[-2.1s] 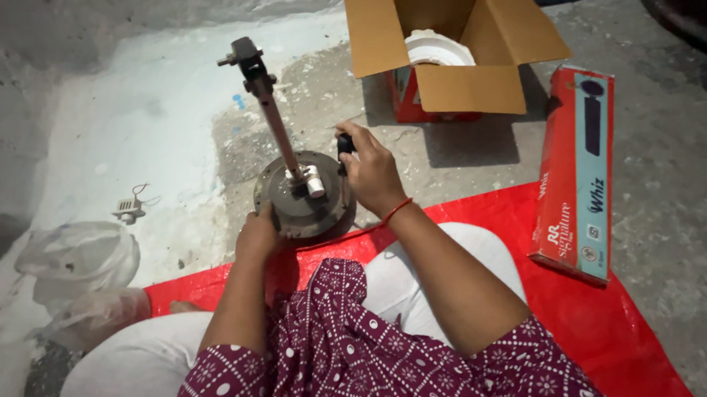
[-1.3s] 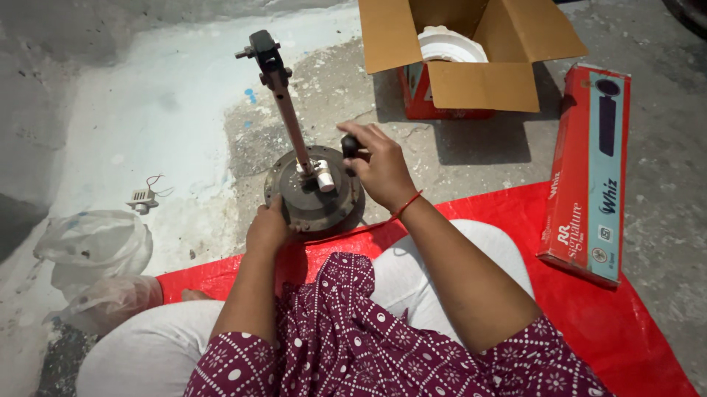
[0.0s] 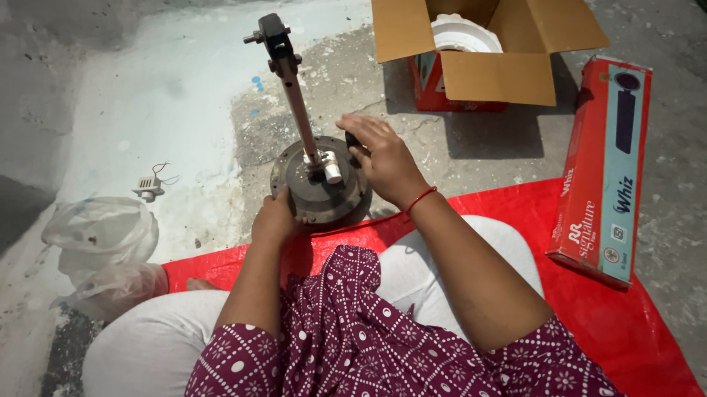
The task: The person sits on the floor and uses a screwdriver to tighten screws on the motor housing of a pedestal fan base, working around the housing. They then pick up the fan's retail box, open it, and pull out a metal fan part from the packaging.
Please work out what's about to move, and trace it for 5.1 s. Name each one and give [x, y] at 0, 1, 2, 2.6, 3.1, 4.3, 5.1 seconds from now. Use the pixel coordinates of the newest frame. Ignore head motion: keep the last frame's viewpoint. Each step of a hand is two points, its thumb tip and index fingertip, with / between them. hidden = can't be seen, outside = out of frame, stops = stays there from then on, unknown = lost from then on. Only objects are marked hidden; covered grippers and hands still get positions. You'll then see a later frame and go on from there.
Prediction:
left hand: [302, 221]/[284, 184] [304, 222]/[283, 184] [303, 222]/[282, 185] [302, 223]/[282, 186] [301, 223]/[282, 187] [303, 226]/[272, 185] [304, 224]/[269, 188]
right hand: [351, 152]/[337, 121] [354, 155]/[349, 123] [375, 148]/[347, 121] [369, 146]/[358, 112] [363, 146]/[359, 119] [360, 149]/[358, 116] [358, 150]/[355, 124]

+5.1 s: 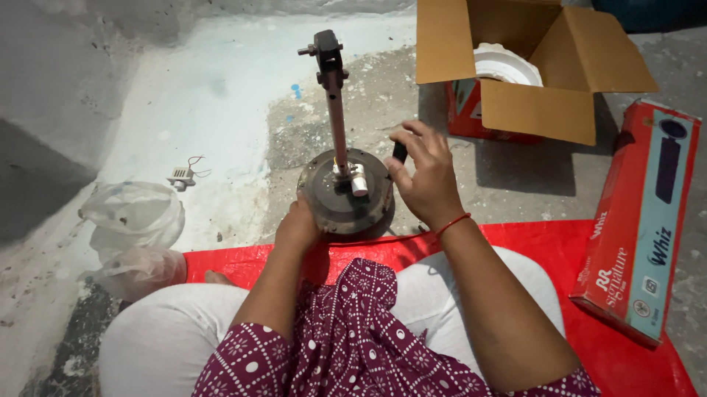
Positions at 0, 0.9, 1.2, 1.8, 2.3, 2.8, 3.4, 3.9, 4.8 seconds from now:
black-handled screwdriver: [398, 161] [394, 169] [392, 164] [392, 171] [394, 172] [419, 162] [435, 190] [437, 195] [436, 174]
right hand: [394, 164]/[395, 139] [391, 166]/[389, 136] [389, 166]/[391, 137] [396, 161]/[391, 129] [395, 167]/[392, 130] [404, 166]/[407, 140] [391, 206]/[391, 197] [391, 206]/[393, 203] [426, 181]/[425, 164]

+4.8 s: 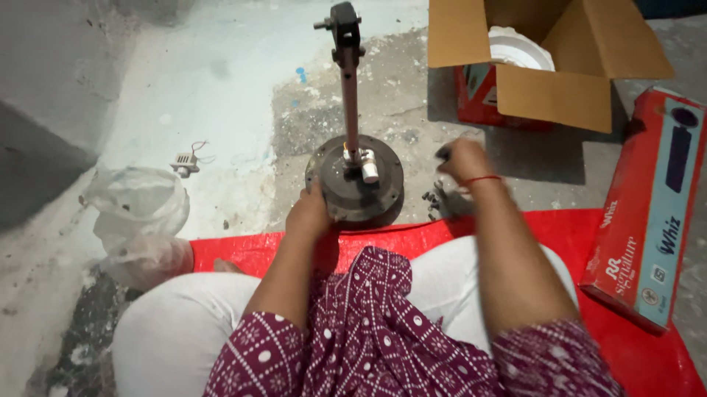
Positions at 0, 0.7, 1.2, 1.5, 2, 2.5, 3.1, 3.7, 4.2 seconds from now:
black-handled screwdriver: [445, 161] [420, 167] [426, 166] [424, 163] [423, 161] [415, 157] [408, 157] stops
left hand: [334, 217]/[313, 175] [336, 219]/[308, 174] [334, 222]/[309, 173] [345, 226]/[303, 173] stops
right hand: [434, 169]/[434, 151] [412, 146]/[428, 158] [416, 137]/[436, 159] [414, 135]/[435, 155] [412, 135]/[438, 153] [399, 153]/[422, 135] [400, 145]/[415, 110] [415, 142]/[410, 114] [420, 148]/[408, 123]

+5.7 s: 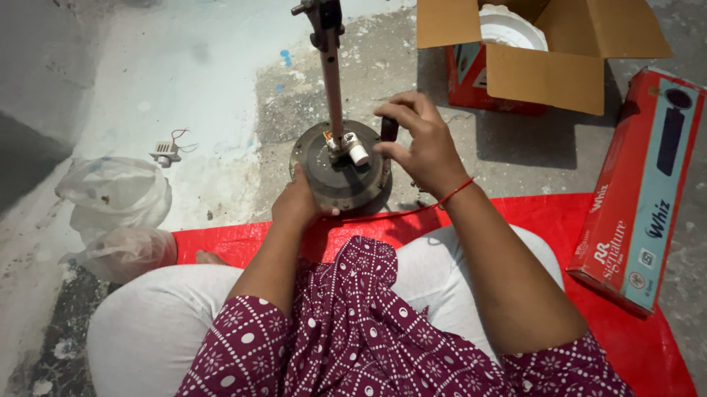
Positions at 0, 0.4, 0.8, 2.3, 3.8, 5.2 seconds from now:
right hand: [381, 145]/[383, 112] [393, 135]/[388, 103] [395, 136]/[382, 104] [391, 134]/[391, 101] [388, 135]/[385, 101] [382, 144]/[377, 112]

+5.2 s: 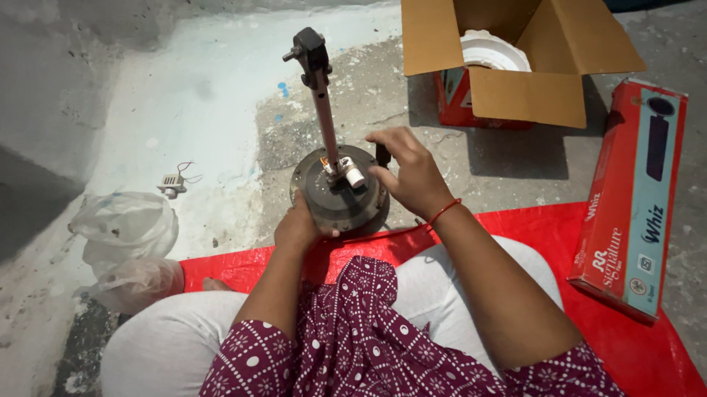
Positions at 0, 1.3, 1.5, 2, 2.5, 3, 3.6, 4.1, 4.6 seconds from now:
right hand: [377, 168]/[370, 140] [383, 161]/[372, 126] [374, 170]/[368, 137] [376, 167]/[371, 142] [386, 158]/[378, 133] [384, 165]/[375, 132] [386, 164]/[378, 131] [385, 166]/[375, 133] [378, 166]/[373, 132]

